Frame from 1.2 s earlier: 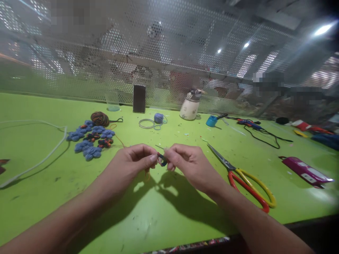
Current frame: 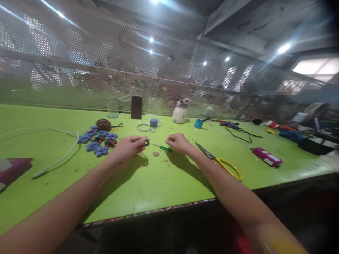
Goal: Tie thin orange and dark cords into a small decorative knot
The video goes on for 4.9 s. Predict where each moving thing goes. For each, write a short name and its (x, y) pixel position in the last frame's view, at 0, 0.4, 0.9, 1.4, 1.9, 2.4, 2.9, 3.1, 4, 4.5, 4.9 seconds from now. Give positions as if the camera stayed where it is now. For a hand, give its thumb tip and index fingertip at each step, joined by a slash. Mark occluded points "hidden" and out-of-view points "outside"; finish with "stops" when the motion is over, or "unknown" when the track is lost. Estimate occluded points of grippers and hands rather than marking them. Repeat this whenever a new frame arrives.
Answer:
green-handled crochet hook: (164, 148) (161, 147) (166, 140) (171, 144) (164, 145) (160, 145) (165, 145) (166, 144) (169, 140) stops
small knotted piece of dark and orange yarn: (147, 142) (149, 146) (148, 143) (151, 148) (156, 149) (159, 150) (160, 151) (163, 150) (164, 144) stops
left hand: (151, 139)/(149, 143) (153, 142)/(152, 145) (151, 138)/(149, 142) (153, 143)/(150, 150) (155, 145)/(154, 150) (158, 148)/(158, 154) (157, 146)/(153, 155) (152, 144)/(146, 154) (152, 136)/(158, 132) (142, 135)/(136, 148) (148, 139)/(145, 125)
right hand: (164, 142)/(165, 141) (159, 147)/(160, 145) (165, 141)/(163, 141) (166, 146)/(163, 145) (164, 145)/(158, 147) (158, 149)/(158, 149) (160, 149)/(160, 153) (162, 149)/(162, 153) (162, 143)/(165, 147) stops

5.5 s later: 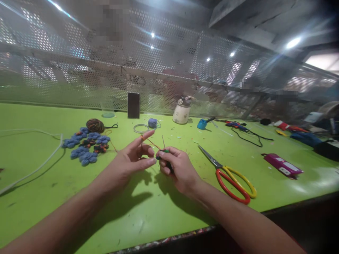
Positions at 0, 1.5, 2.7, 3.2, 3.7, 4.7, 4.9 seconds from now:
green-handled crochet hook: (166, 150) (161, 156) (150, 155) stops
small knotted piece of dark and orange yarn: (158, 156) (151, 159) stops
left hand: (156, 157)/(153, 134) (152, 158)/(151, 139) (151, 157)/(150, 141) (150, 158)/(149, 142) (148, 158)/(148, 143) (147, 158)/(151, 145) (147, 158)/(151, 145)
right hand: (157, 153)/(161, 157) (157, 159)/(149, 155) (162, 162)/(148, 155) (165, 164)/(149, 157) (166, 166)/(149, 157) stops

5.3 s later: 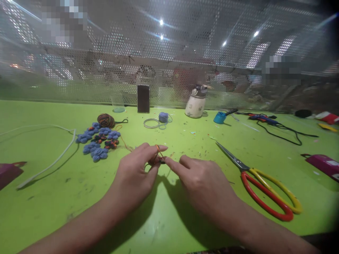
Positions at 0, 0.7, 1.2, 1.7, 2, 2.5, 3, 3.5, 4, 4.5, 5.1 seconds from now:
green-handled crochet hook: (164, 159) (169, 155) (170, 159) (165, 157) (166, 158) (166, 158) (163, 157) (164, 159) (171, 162) (172, 160) (179, 160)
left hand: (157, 160)/(165, 153) (166, 159)/(164, 143) (164, 157)/(162, 142) (163, 157)/(161, 142) (163, 157)/(162, 143) (163, 158)/(162, 144) (158, 159)/(163, 150) (159, 159)/(167, 154) (158, 159)/(165, 157) (164, 157)/(159, 138) (167, 160)/(161, 136)
right hand: (186, 172)/(166, 161) (174, 159)/(163, 153) (177, 164)/(162, 159) (181, 168)/(162, 158) (183, 169)/(162, 157) (184, 170)/(161, 156) (184, 172)/(161, 158) (186, 174)/(165, 160) (176, 167)/(161, 162) (179, 167)/(159, 157) (169, 159)/(167, 146)

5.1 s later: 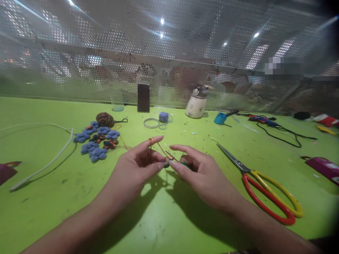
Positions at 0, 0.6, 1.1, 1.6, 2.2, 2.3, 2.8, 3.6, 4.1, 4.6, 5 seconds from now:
green-handled crochet hook: (180, 162) (178, 164) (177, 165) (179, 165) (179, 165) (180, 163) (169, 154) (167, 157) stops
left hand: (168, 162)/(162, 137) (169, 164)/(168, 139) (170, 164)/(167, 139) (169, 161)/(165, 141) (168, 159)/(163, 142) (167, 160)/(162, 141) (165, 156)/(160, 135) (165, 158)/(159, 136) stops
right hand: (171, 161)/(168, 147) (170, 165)/(167, 169) (169, 166)/(168, 169) (170, 166)/(171, 172) (169, 165)/(169, 170) (169, 163)/(168, 164) (182, 167)/(166, 153) (184, 170)/(167, 156) stops

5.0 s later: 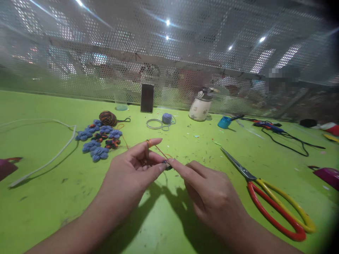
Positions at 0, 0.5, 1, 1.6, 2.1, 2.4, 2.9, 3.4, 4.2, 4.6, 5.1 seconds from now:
green-handled crochet hook: (169, 162) (170, 164) (176, 170) (168, 166) (170, 164) (171, 163) (168, 165) (172, 163) (171, 165) (171, 166) (176, 169)
left hand: (170, 161)/(161, 140) (167, 164)/(163, 143) (163, 166)/(172, 149) (165, 165)/(166, 146) (168, 167)/(164, 147) (170, 164)/(163, 146) (170, 164)/(163, 146) (172, 164)/(164, 146) (172, 164)/(165, 145) (171, 166)/(166, 146) (166, 165)/(172, 148)
right hand: (188, 177)/(169, 161) (190, 178)/(171, 162) (184, 177)/(165, 167) (186, 178)/(168, 163) (187, 176)/(167, 163) (188, 175)/(168, 163) (191, 180)/(170, 164) (190, 176)/(171, 162) (189, 178)/(169, 164) (191, 181)/(171, 165) (176, 171)/(163, 166)

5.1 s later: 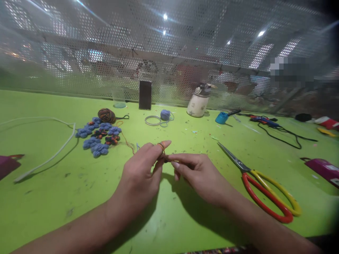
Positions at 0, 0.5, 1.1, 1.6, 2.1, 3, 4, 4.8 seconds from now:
green-handled crochet hook: (174, 162) (174, 161) (169, 154) (168, 156) (167, 156) (167, 157) (170, 160) (165, 154)
left hand: (164, 158)/(170, 142) (167, 154)/(160, 137) (167, 153)/(159, 136) (167, 154)/(159, 136) (167, 154)/(158, 136) (169, 158)/(160, 137) (165, 152)/(157, 135) (165, 153)/(157, 135)
right hand: (174, 163)/(162, 159) (179, 165)/(162, 156) (184, 164)/(167, 152) (185, 168)/(166, 154) (183, 170)/(163, 156) (185, 171)/(164, 157) (168, 162)/(158, 154) (178, 164)/(164, 152)

